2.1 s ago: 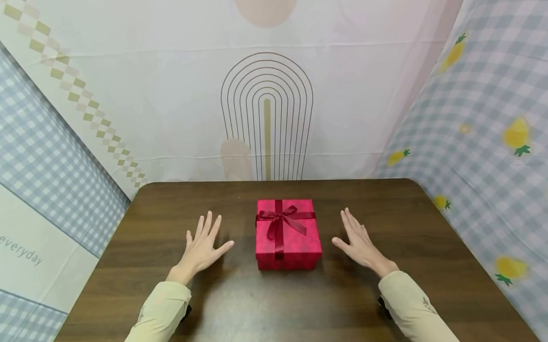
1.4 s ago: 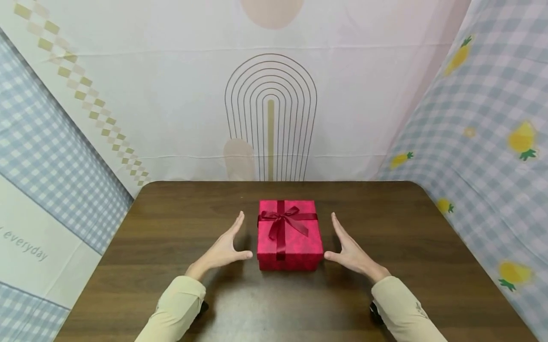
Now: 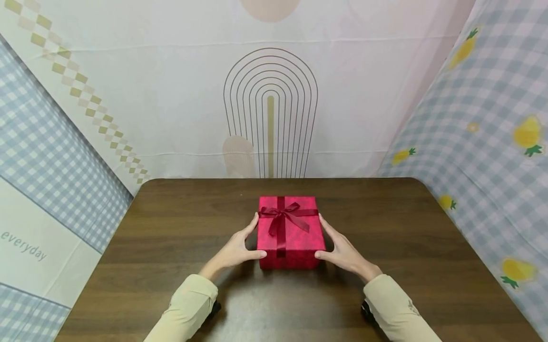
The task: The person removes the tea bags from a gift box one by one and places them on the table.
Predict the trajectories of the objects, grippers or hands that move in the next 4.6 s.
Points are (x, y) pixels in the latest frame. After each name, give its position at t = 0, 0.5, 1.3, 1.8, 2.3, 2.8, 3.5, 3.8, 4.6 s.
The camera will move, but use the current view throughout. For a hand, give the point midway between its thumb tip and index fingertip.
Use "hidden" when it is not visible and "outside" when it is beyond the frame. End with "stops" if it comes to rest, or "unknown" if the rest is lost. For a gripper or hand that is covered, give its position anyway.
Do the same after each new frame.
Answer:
red gift box lid with ribbon bow: (290, 225) (290, 219) (228, 218) (198, 239) (203, 245) stops
left hand: (263, 232) (264, 226) (203, 228) (174, 249) (181, 255) (182, 256) (244, 235) (263, 232) unknown

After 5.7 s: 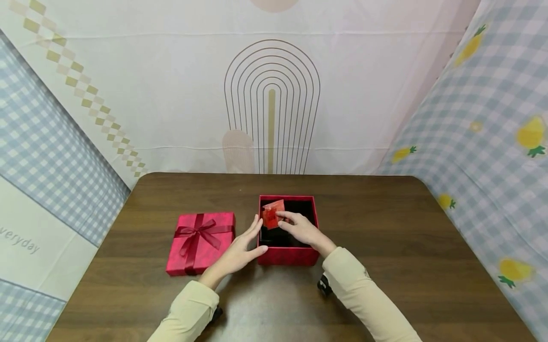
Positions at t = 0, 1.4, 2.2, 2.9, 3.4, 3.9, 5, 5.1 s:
red and black tea bag: (274, 217) (313, 212) (334, 210) (338, 220) (336, 224) (335, 225) stops
right hand: (278, 218) (322, 212) (344, 208) (346, 221) (344, 226) (343, 227) (324, 204) (319, 203)

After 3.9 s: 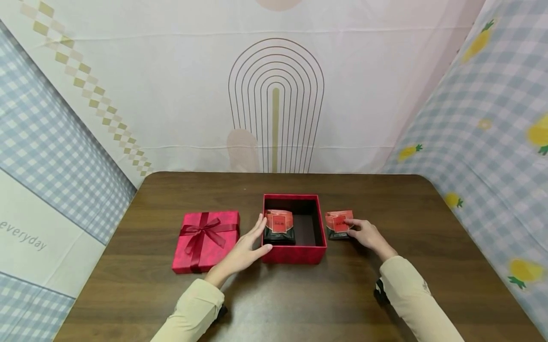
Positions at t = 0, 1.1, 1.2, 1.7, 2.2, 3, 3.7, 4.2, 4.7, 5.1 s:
red and black tea bag: (279, 225) (279, 225) (279, 225) (279, 225) (279, 225) (278, 220) (278, 218) (280, 212) (296, 204) (316, 201)
right hand: (348, 226) (328, 203) (323, 202) (293, 206) (287, 220) (282, 221) (280, 220) (285, 215) (302, 207) (327, 204)

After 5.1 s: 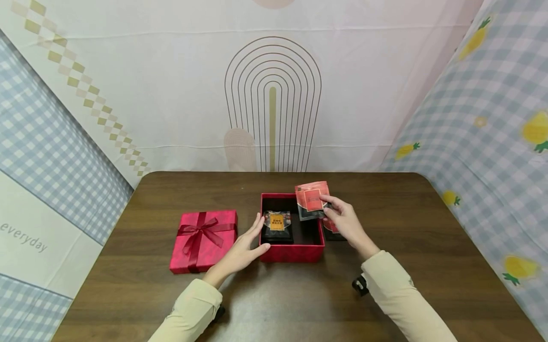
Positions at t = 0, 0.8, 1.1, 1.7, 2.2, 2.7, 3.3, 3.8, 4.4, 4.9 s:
red and black tea bag: (313, 200) (355, 207) (365, 211) (371, 221) (370, 222) stops
right hand: (324, 203) (365, 209) (375, 213) (382, 224) (382, 227) (380, 223) (357, 206) (329, 200) (294, 202) (287, 208)

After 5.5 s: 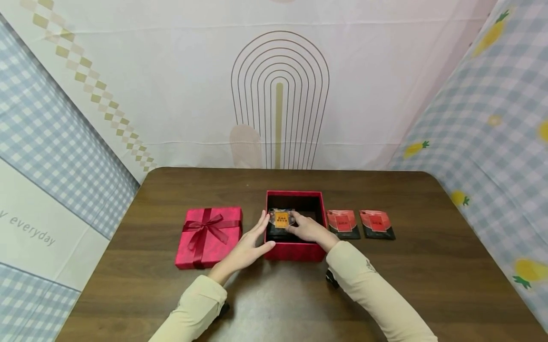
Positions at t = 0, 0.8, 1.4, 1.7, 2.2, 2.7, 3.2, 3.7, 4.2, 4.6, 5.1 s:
black tea bag with orange label: (282, 221) (281, 219) (278, 218) (280, 216) (289, 209) (315, 206) (352, 198) (382, 203) (404, 212) (407, 221) (408, 224)
right hand: (291, 218) (290, 215) (284, 218) (284, 216) (297, 210) (327, 203) (363, 196) (392, 201) (411, 209) (417, 220) (419, 224)

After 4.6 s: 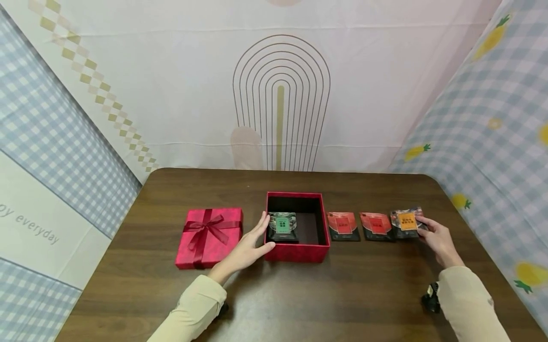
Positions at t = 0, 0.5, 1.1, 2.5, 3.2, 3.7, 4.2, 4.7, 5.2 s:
right hand: (417, 222) (420, 226) (422, 227) (351, 199) (306, 206) (294, 211) (291, 218) (289, 224) (289, 219)

